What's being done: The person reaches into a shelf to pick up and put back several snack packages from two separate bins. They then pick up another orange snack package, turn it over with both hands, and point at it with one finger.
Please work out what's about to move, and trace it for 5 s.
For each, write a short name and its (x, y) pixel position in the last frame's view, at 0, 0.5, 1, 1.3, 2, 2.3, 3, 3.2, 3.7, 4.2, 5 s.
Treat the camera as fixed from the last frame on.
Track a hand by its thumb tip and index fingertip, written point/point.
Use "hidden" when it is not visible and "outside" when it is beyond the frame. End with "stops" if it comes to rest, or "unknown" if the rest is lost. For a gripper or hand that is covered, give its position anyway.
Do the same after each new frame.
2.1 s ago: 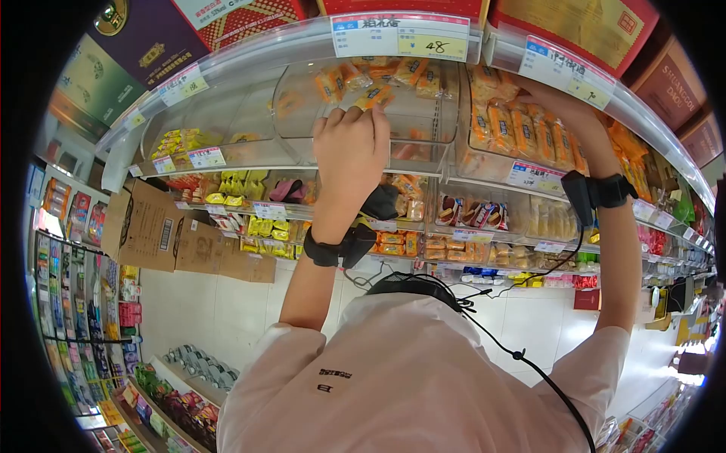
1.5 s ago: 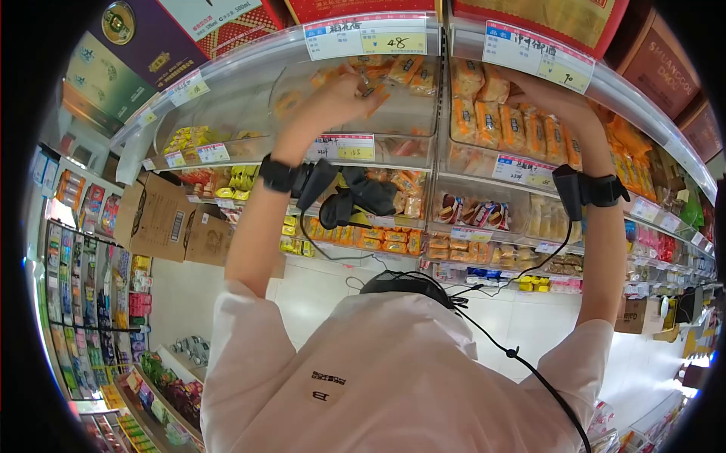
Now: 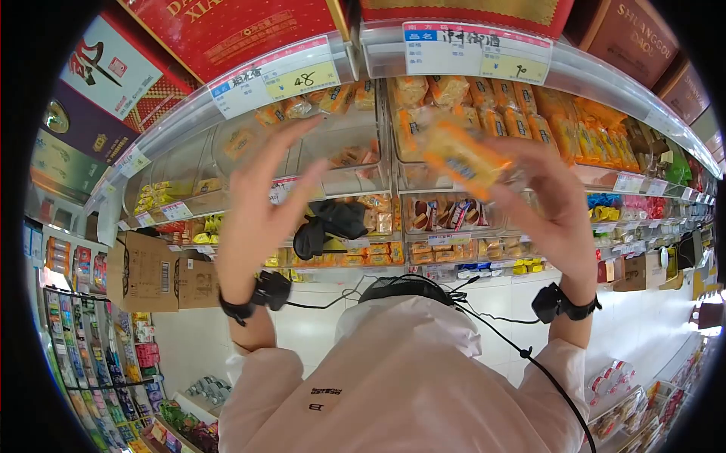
orange snack package: (465, 156) (505, 86) hidden hidden hidden hidden hidden hidden hidden hidden hidden
orange snack package: (270, 114) (273, 119) (284, 154) (282, 153) (334, 143) (345, 146) (370, 154) (411, 144) hidden hidden hidden
orange snack package: (297, 108) (297, 108) (297, 108) (297, 108) (297, 108) (297, 108) (297, 108) (297, 108) (297, 108) (294, 106) (344, 125)
left hand: (315, 164)/(317, 119) (280, 119)/(284, 98) (297, 152)/(288, 118) (299, 149)/(289, 121) (322, 119)/(319, 100) (351, 162)/(329, 105) (399, 182)/(356, 106) (404, 171)/(372, 109) (315, 106)/(305, 93) (313, 103)/(305, 96) (340, 167)/(324, 103)
right hand: (496, 191)/(490, 144) (506, 95)/(509, 70) (460, 54)/(464, 39) (453, 56)/(457, 38) (481, 67)/(478, 46) (479, 58)/(475, 40) (428, 190)/(421, 127) (445, 190)/(441, 130) (501, 68)/(502, 50) (488, 63)/(489, 47) (445, 205)/(428, 158)

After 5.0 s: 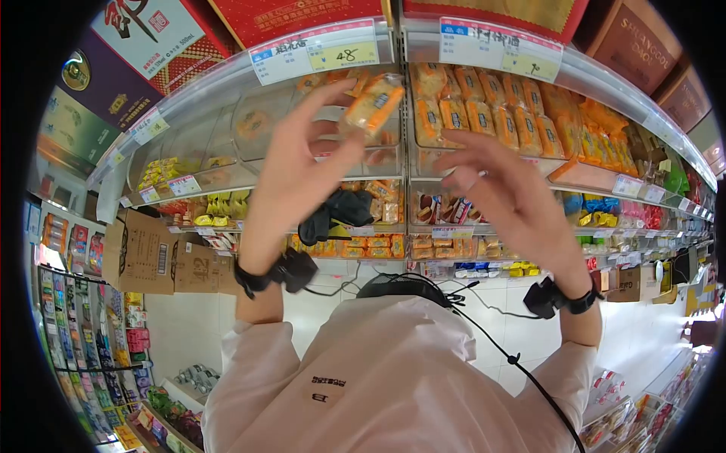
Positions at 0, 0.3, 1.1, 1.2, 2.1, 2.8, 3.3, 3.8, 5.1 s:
orange snack package: (372, 104) (394, 117) hidden hidden (524, 97) (550, 99) (621, 153) (573, 171) hidden
left hand: (367, 141)/(355, 82) (443, 197)/(426, 123) (437, 96)/(428, 62) (440, 95)/(431, 59) (431, 66)/(423, 54) (420, 52)/(423, 35) (432, 66)/(430, 43) (517, 207)/(527, 134) (320, 114)/(318, 122)
right hand: (464, 181)/(449, 140) (434, 176)/(441, 118) (523, 65)/(526, 45) (521, 60)/(523, 43) (520, 71)/(523, 54) (519, 75)/(522, 56) (552, 125)/(549, 91) (568, 156)/(532, 152) (517, 73)/(526, 59)

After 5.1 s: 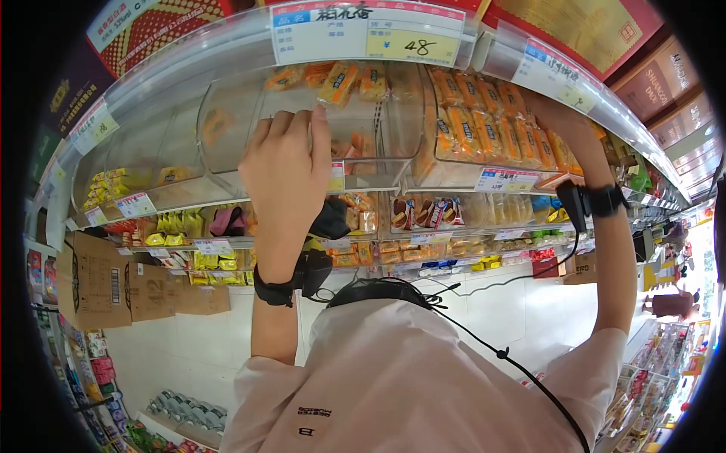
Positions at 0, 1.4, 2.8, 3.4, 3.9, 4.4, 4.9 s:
orange snack package: (338, 83) (328, 93) (559, 136) hidden hidden hidden hidden
orange snack package: (373, 82) (373, 82) (373, 82) (373, 82) (373, 82) (373, 82) (344, 85)
left hand: (321, 114)/(312, 123) (336, 97)/(333, 72) (410, 184)/(410, 109) (405, 188)/(398, 120) (410, 187)/(401, 123) (381, 83)/(369, 67) (361, 83)/(358, 80)
right hand: (517, 85)/(525, 71) (550, 201)/(557, 157) (573, 160)/(576, 131) (540, 93)/(540, 80) (537, 95)/(536, 87) (563, 200)/(569, 163) (583, 241)/(592, 217)

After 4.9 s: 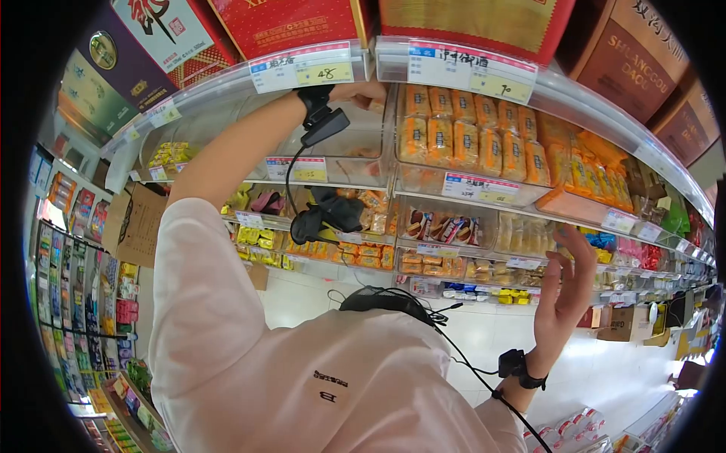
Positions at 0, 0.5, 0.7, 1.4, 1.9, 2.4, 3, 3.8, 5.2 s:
orange snack package: (372, 101) (306, 121) (331, 189) (467, 134) (446, 103) (445, 96) (446, 100) (444, 94) (444, 94)
orange snack package: (316, 94) (316, 94) (316, 94) (318, 93) (319, 91) (312, 97) (289, 139) (313, 163) (501, 146)
left hand: (385, 99)/(386, 97) (310, 152)/(304, 114) (334, 234)/(325, 170) (322, 95)/(323, 88) (332, 94)/(334, 92) (316, 95)/(320, 88) (283, 153)/(291, 123) (293, 187)/(299, 148) (208, 434)/(176, 394)
right hand: (556, 262)/(569, 235) (481, 241)/(480, 206) (390, 255)/(397, 181) (477, 172)/(491, 128) (442, 110)/(450, 82) (440, 96)/(448, 72) (444, 112)/(463, 100) (472, 90)/(479, 83) (506, 163)/(520, 121)

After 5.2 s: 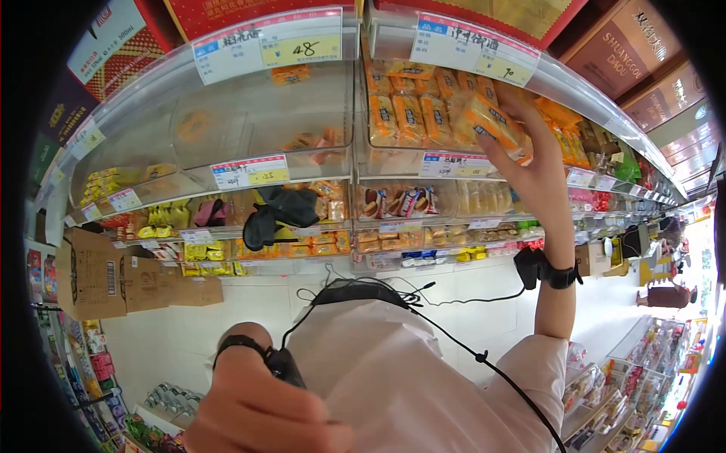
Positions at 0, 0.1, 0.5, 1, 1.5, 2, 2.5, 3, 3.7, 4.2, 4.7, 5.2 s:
orange snack package: (489, 125) (498, 122) (500, 105) (479, 79) (476, 80) (474, 82) (484, 73) (469, 79) (457, 80) (471, 80) stops
orange snack package: (289, 74) (289, 74) (289, 74) (289, 74) (289, 74) (289, 74) (289, 74) (289, 74) (289, 74) (289, 74) (287, 92) (326, 223)
left hand: outside outside outside outside outside (302, 450)/outside (360, 418)/(391, 417) (359, 402)/(407, 400) (250, 149)/(254, 140) (287, 83)/(280, 75) (280, 88)/(270, 83) (282, 174)/(306, 190)
right hand: (489, 139)/(501, 98) (488, 134)/(498, 94) (488, 119)/(504, 79) (476, 86)/(486, 60) (471, 79)/(478, 61) (465, 82)/(476, 71) (477, 75)/(487, 56) (438, 89)/(442, 60) (431, 89)/(434, 63) (516, 263)/(525, 233) (511, 248)/(517, 221) (369, 237)/(348, 161)

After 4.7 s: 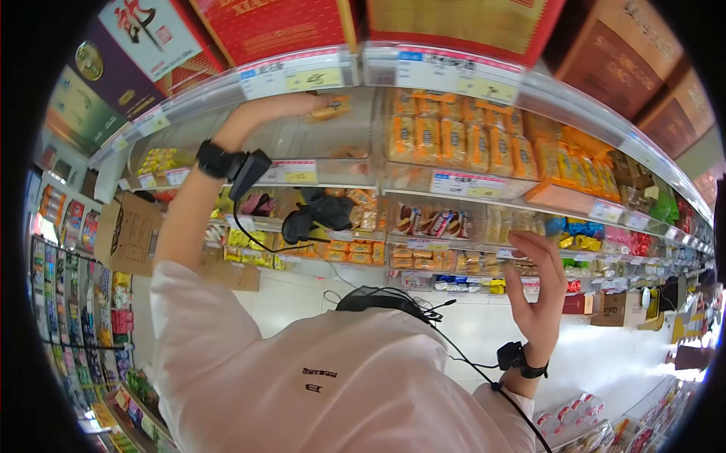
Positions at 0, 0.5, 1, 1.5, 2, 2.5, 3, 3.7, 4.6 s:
orange snack package: (329, 108) (329, 214) (352, 208) (433, 185) (453, 106) (449, 102) (438, 105) stops
orange snack package: (213, 159) (213, 159) (213, 159) (213, 159) (213, 159) (204, 154) (191, 148) (419, 197) (511, 132)
left hand: (321, 104)/(315, 98) (293, 171)/(316, 187) (350, 241)/(349, 191) (187, 185)/(193, 183) (205, 141)/(201, 131) (228, 162)/(224, 142) (186, 144)/(192, 131) (384, 233)/(383, 167) (232, 150)/(234, 147)
right hand: (507, 270)/(514, 243) (358, 231)/(340, 166) (352, 250)/(364, 175) (441, 216)/(457, 162) (472, 120)/(481, 97) (455, 115)/(475, 96) (428, 177)/(416, 149) (427, 232)/(439, 158) (521, 148)/(527, 117)

